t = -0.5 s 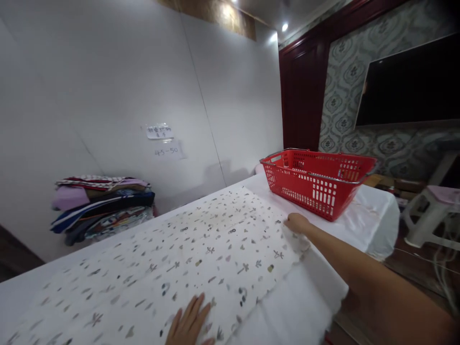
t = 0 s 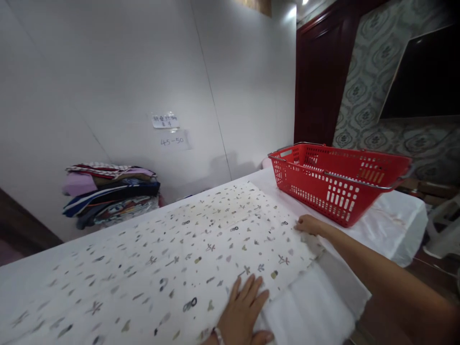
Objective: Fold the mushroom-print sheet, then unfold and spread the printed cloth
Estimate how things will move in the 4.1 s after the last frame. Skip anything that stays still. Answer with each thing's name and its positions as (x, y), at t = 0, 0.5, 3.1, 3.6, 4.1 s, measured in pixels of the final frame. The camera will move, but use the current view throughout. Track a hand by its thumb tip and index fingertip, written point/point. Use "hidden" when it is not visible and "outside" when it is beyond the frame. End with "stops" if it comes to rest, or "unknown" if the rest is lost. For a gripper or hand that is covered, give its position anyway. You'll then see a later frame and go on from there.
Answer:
white patterned cloth: (176, 261) (184, 254) (198, 252) (159, 291) (144, 316)
left hand: (265, 341)/(269, 294) (262, 317)/(264, 283) (256, 302)/(253, 274) outside outside
right hand: (296, 226)/(299, 227) (303, 231)/(307, 235) unknown

